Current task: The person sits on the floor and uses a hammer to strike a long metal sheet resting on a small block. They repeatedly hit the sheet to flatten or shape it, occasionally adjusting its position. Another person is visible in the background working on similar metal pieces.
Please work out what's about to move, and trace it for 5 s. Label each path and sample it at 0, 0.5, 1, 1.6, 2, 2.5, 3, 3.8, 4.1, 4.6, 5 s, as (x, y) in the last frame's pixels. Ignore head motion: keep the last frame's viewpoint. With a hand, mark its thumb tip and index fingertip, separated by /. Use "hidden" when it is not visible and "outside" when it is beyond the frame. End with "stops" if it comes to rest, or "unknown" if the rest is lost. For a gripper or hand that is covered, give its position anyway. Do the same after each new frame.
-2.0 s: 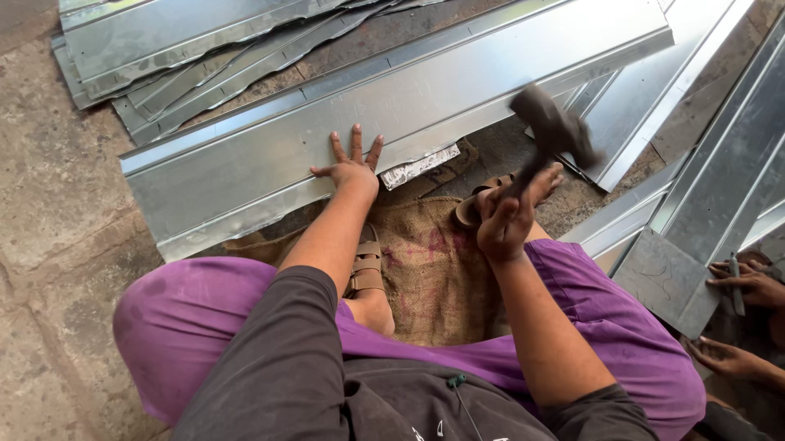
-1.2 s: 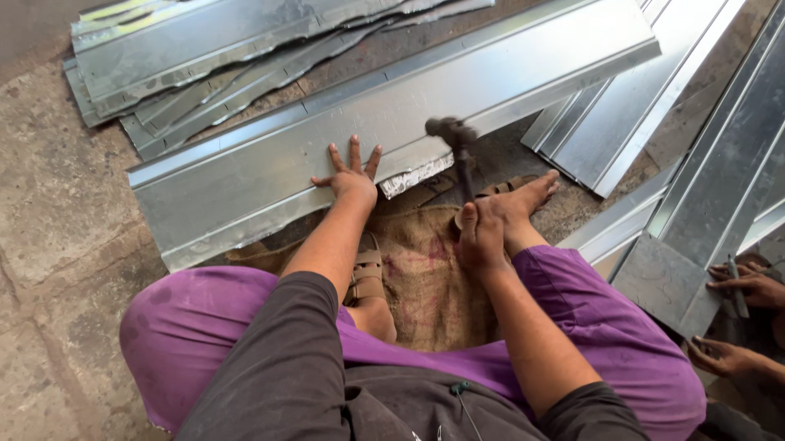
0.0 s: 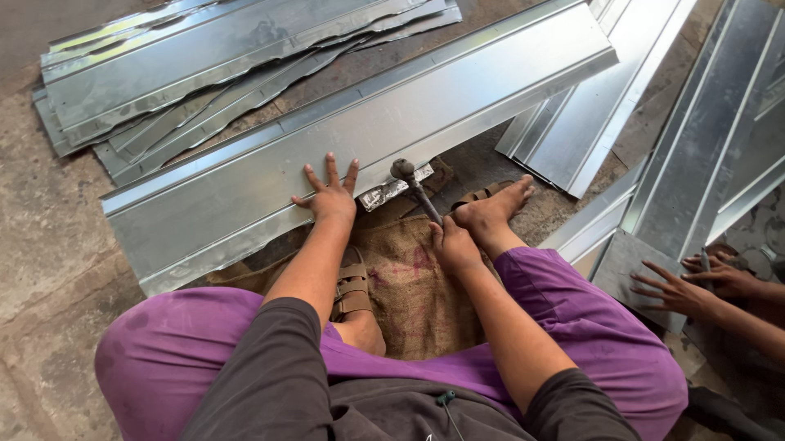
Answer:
ball-peen hammer: (421, 197) (425, 191) (422, 192) (429, 190) (432, 188) (405, 201) (401, 199) (739, 266) (420, 203) (645, 271) (647, 139)
long ribbed metal sheet: (361, 145) (329, 159) (333, 167) (331, 171) (324, 164) (286, 169) (282, 178) (287, 164) (293, 159) (297, 157) (289, 151)
left hand: (337, 198)/(357, 156) (301, 215)/(317, 174) (343, 222)/(341, 189) (354, 204)/(362, 223) (317, 204)/(322, 205) (256, 217)/(268, 214) (264, 217)/(264, 226) (267, 206)/(272, 205) stops
right hand: (435, 221)/(444, 224) (434, 220)/(442, 227) (433, 216)/(443, 222) (435, 220)/(449, 225) (440, 228)/(452, 223) (421, 240)/(432, 233) (416, 235)/(426, 229) (721, 265)/(718, 236) (436, 239)/(442, 230) (493, 211)/(507, 205) (537, 190)/(542, 180)

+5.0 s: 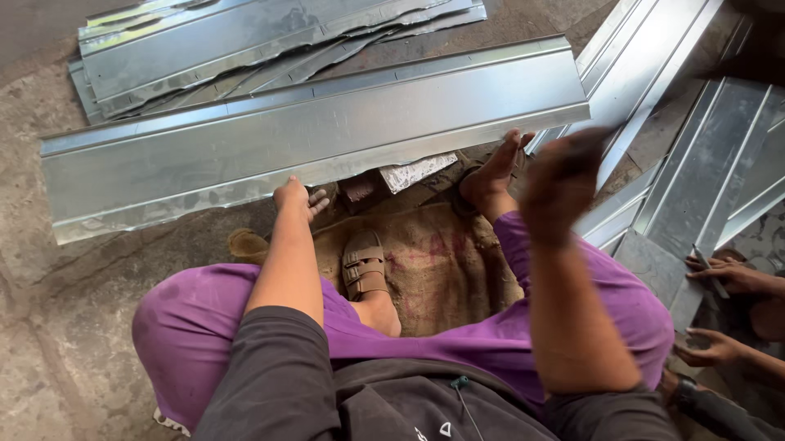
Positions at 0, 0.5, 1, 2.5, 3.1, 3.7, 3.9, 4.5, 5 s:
ball-peen hammer: (650, 108) (451, 166) (450, 192) (549, 144) (468, 201) (439, 188) (516, 160) (432, 194) (456, 179)
long ribbed metal sheet: (318, 138) (294, 154) (312, 149) (325, 146) (337, 149) (337, 146) (337, 144) (333, 146) (320, 148)
left hand: (295, 182)/(301, 184) (294, 184)/(298, 186) (294, 187)/(296, 191) (292, 189)/(292, 191) (294, 191)/(296, 196) (294, 185)/(297, 188) (295, 186)/(298, 191) (294, 185)/(294, 190) (326, 187)/(320, 193)
right hand: (552, 156)/(557, 148) (463, 211)/(465, 203) (482, 208)/(474, 190) (499, 185)/(500, 185) (459, 218)/(464, 211) (449, 226)/(455, 210) (480, 201)/(483, 199) (450, 237)/(458, 221) (468, 222)/(479, 209)

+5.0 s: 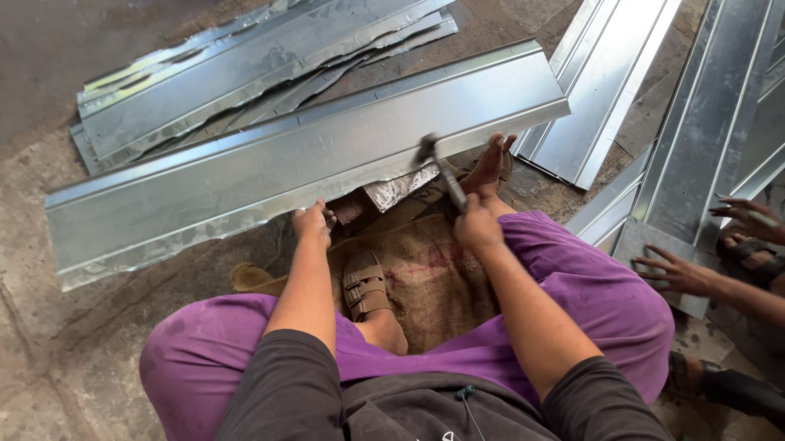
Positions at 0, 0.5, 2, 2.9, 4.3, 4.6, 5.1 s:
ball-peen hammer: (448, 178) (459, 171) (447, 189) (486, 166) (483, 171) (479, 177) (455, 181)
long ribbed metal sheet: (313, 162) (291, 166) (362, 147) (304, 185) (308, 189) (304, 187) (286, 187)
left hand: (322, 199)/(317, 205) (305, 198)/(298, 200) (401, 172)/(411, 144) (389, 176)/(403, 150) (413, 180)/(400, 156) (398, 192)/(391, 162) (364, 199)/(356, 174)
right hand: (464, 219)/(474, 205) (474, 206)/(482, 191) (460, 225)/(467, 213) (487, 203)/(502, 188) (483, 190)/(496, 187) (479, 198)/(493, 189) (457, 203)/(469, 198)

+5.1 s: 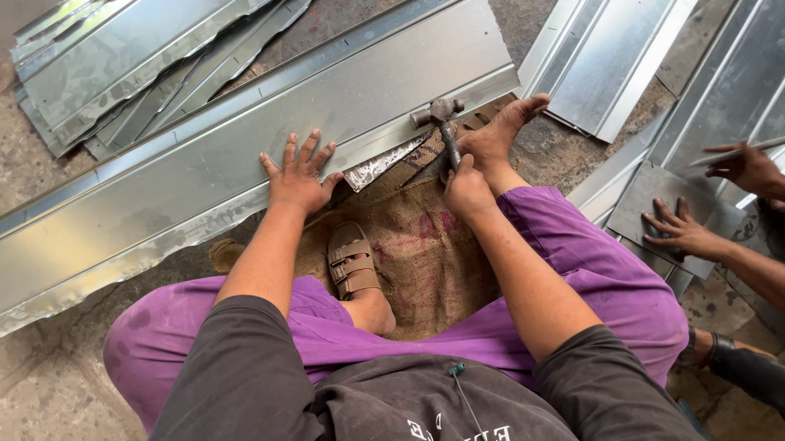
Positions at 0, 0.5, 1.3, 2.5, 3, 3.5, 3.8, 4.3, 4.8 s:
ball-peen hammer: (450, 145) (450, 151) (470, 126) (424, 174) (434, 176) (540, 225) (478, 126) (440, 147) (440, 152)
left hand: (343, 173)/(334, 142) (379, 135)/(386, 99) (366, 150)/(386, 101) (366, 159)/(397, 98) (363, 158)/(397, 98) (365, 156)/(400, 99) (356, 156)/(397, 97) (360, 153)/(396, 93) (363, 152)/(398, 93)
right hand: (452, 171)/(467, 164) (452, 177)/(466, 170) (469, 146)/(473, 143) (430, 189)/(430, 175) (430, 185)/(431, 176) (503, 198)/(499, 196) (462, 165)/(462, 149) (446, 166)/(445, 166) (448, 163)/(450, 178)

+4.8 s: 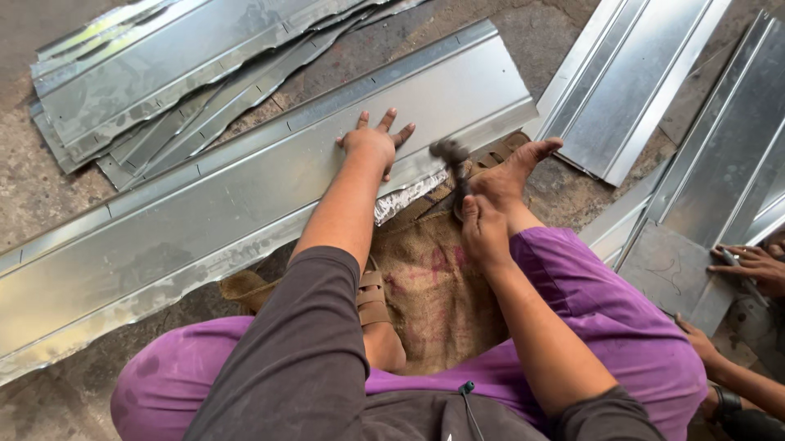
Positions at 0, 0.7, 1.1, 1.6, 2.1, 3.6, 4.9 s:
ball-peen hammer: (459, 181) (535, 238) (464, 205) (442, 200) (440, 207) (451, 274) (451, 279)
long ribbed metal sheet: (264, 198) (272, 191) (269, 195) (259, 201) (266, 195) (244, 190) (323, 136)
left hand: (378, 177)/(414, 118) (377, 178)/(414, 120) (377, 181)/(414, 122) (375, 178)/(413, 121) (377, 179)/(412, 120) (384, 186)/(409, 144) (358, 218)/(364, 210)
right hand: (467, 193)/(468, 207) (493, 229)/(483, 226) (457, 215)/(459, 225) (444, 212)/(451, 222) (441, 219)/(450, 228) (454, 281)/(453, 262) (450, 239)/(460, 219)

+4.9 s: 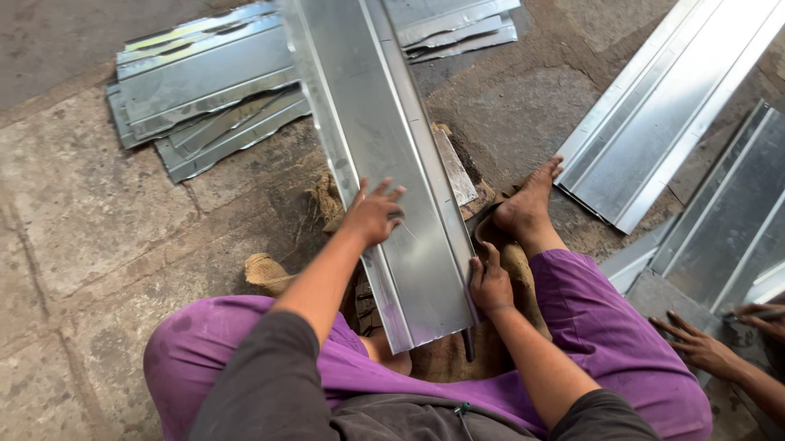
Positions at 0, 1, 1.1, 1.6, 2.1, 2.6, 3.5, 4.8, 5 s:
ball-peen hammer: (466, 325) (466, 325) (466, 325) (466, 325) (466, 325) (474, 295) (656, 212) (498, 158) (487, 137)
long ribbed metal sheet: (374, 147) (393, 89) (392, 87) (394, 79) (389, 70) (396, 81) (388, 85) (387, 72) (385, 70)
left hand: (392, 226)/(398, 219) (382, 199)/(336, 184) (381, 192)/(335, 179) (381, 167)/(341, 163) (378, 149)/(343, 151) (443, 182)/(428, 147) (434, 198)/(432, 151) stops
right hand: (475, 260)/(486, 243) (456, 192)/(482, 173) (456, 185)/(480, 166) (455, 159)/(479, 141) (495, 210)/(506, 207) (468, 295)/(482, 268) (573, 186)/(581, 181) (523, 169)/(529, 169) (488, 165)/(498, 163)

